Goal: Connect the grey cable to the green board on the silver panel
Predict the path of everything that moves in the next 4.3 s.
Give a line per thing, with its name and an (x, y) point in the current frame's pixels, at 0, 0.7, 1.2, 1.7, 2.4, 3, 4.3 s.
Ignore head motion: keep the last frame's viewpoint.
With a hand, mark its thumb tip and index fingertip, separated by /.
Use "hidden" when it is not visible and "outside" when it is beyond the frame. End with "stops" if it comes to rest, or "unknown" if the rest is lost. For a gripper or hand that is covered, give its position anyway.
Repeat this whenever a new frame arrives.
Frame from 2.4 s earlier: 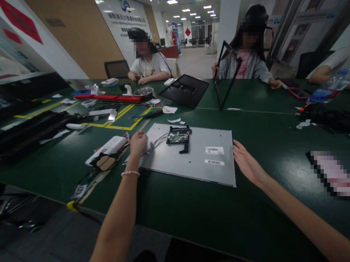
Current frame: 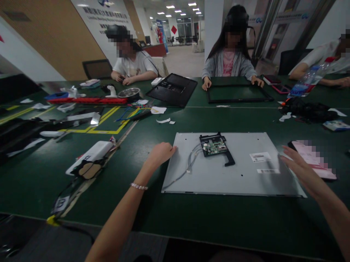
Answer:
green circuit board in black bracket: (214, 146) (216, 146) (226, 152) (232, 157) stops
long white tape strip: (163, 121) (163, 121) (163, 121) (163, 121) (161, 121) (188, 130) (198, 148)
small white tape piece: (172, 122) (172, 122) (172, 122) (172, 122) hidden hidden (207, 148)
left hand: (176, 147)/(170, 155) (210, 156)/(208, 133) (219, 163)/(218, 141) (196, 133)/(193, 120) (171, 122)/(172, 124) (186, 132)/(185, 135) (198, 148)/(198, 137)
right hand: (282, 157)/(283, 147) (259, 161)/(257, 150) (261, 161)/(258, 150) (260, 162)/(258, 150) (260, 162)/(258, 151) (260, 162)/(258, 151) (216, 155)/(210, 150)

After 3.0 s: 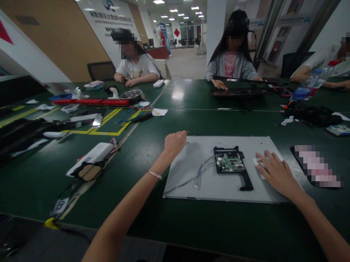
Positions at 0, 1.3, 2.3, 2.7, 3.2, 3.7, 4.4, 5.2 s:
long white tape strip: (186, 133) (196, 151) hidden hidden hidden hidden (196, 152) (196, 152)
small white tape piece: hidden (205, 151) hidden hidden (231, 148) stops
left hand: (184, 135)/(184, 137) (196, 151)/(197, 140) (197, 153)/(201, 143) (198, 154)/(202, 144) (199, 154)/(203, 145) (214, 157)/(221, 149) (243, 201)/(255, 196) (242, 200)/(251, 194)
right hand: (260, 167)/(258, 156) (214, 159)/(208, 154) (234, 148)/(231, 150) (235, 150)/(231, 149) (237, 151)/(233, 151) (238, 167)/(229, 162) (242, 199)/(236, 198) (240, 207)/(229, 207)

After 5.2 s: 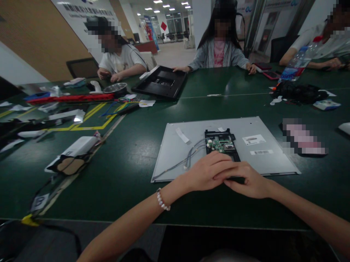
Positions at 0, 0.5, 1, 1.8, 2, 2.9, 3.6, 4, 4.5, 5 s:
long white tape strip: (182, 135) (182, 135) (182, 135) (182, 135) (182, 135) (182, 135) (182, 135) (182, 136) (191, 150) (192, 152)
left hand: (228, 175)/(236, 168) (230, 180)/(233, 171) (229, 178)/(228, 171) (225, 177)/(224, 169) (218, 161)/(218, 155) (212, 156)/(217, 149) (181, 130)/(183, 122) (179, 136)/(182, 129) (188, 144)/(188, 143) (188, 147)/(192, 143)
right hand: (226, 183)/(215, 183) (223, 185)/(212, 180) (223, 184)/(211, 176) (221, 182)/(210, 177) (228, 155)/(220, 153) (223, 132)/(221, 135) (228, 134)/(224, 132) (254, 122)/(258, 105) (205, 161)/(194, 149) (203, 167)/(195, 162)

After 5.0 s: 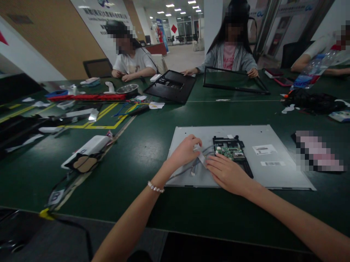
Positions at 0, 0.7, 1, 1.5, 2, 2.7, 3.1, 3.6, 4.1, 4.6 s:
silver display panel: (227, 155) (227, 155) (227, 155) (227, 155) (229, 154) (192, 152) (179, 149) (169, 146) stops
green circuit board in black bracket: (229, 150) (229, 150) (229, 150) (229, 150) (229, 150) (229, 150) (229, 150) (167, 140) (162, 135) (161, 131)
long white tape strip: (201, 156) (202, 158) (204, 161) (136, 133) stops
left hand: (197, 152)/(202, 148) (201, 159)/(200, 155) (199, 155)/(200, 154) (191, 152)/(192, 143) (178, 150)/(173, 140) (170, 149)/(160, 138) (171, 149)/(164, 139) (177, 153)/(172, 140) (172, 142)/(169, 133) (171, 133)/(165, 126)
right hand: (213, 174)/(204, 168) (205, 193)/(202, 171) (206, 201)/(203, 173) (261, 153)/(257, 139) (277, 154)/(278, 141) (226, 174)/(225, 156) (209, 169)/(208, 153) (193, 172)/(192, 154) stops

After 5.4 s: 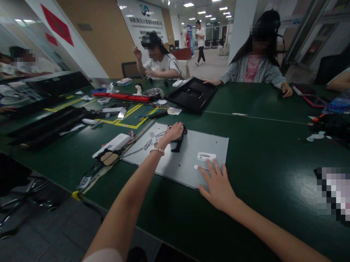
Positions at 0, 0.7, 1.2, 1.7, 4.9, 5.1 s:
silver display panel: (180, 152) (180, 152) (180, 152) (180, 152) (199, 165) (212, 166)
green circuit board in black bracket: (176, 134) (174, 136) (174, 136) (174, 135) (225, 156) (225, 156)
long white tape strip: (154, 138) (156, 140) (174, 121) stops
left hand: (182, 128)/(184, 126) (152, 135)/(153, 135) (171, 120)/(170, 118) (182, 135)/(181, 131) (155, 136)/(152, 134) unknown

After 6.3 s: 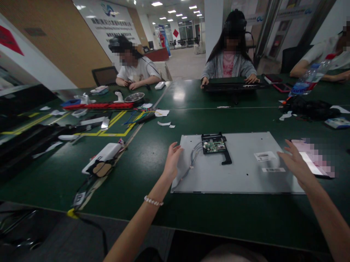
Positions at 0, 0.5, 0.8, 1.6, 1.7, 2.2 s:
green circuit board in black bracket: (214, 146) (214, 146) (214, 146) (218, 144) (222, 147) (232, 154)
left hand: (182, 149)/(178, 144) (185, 148)/(181, 143) (188, 151)/(183, 142) (198, 153)/(194, 144) (198, 153)/(194, 144) (200, 156)/(195, 144)
right hand: (277, 150)/(286, 141) (273, 156)/(280, 144) (262, 159)/(267, 145) (223, 153)/(219, 129) (226, 155)/(223, 131) (236, 163)/(235, 138)

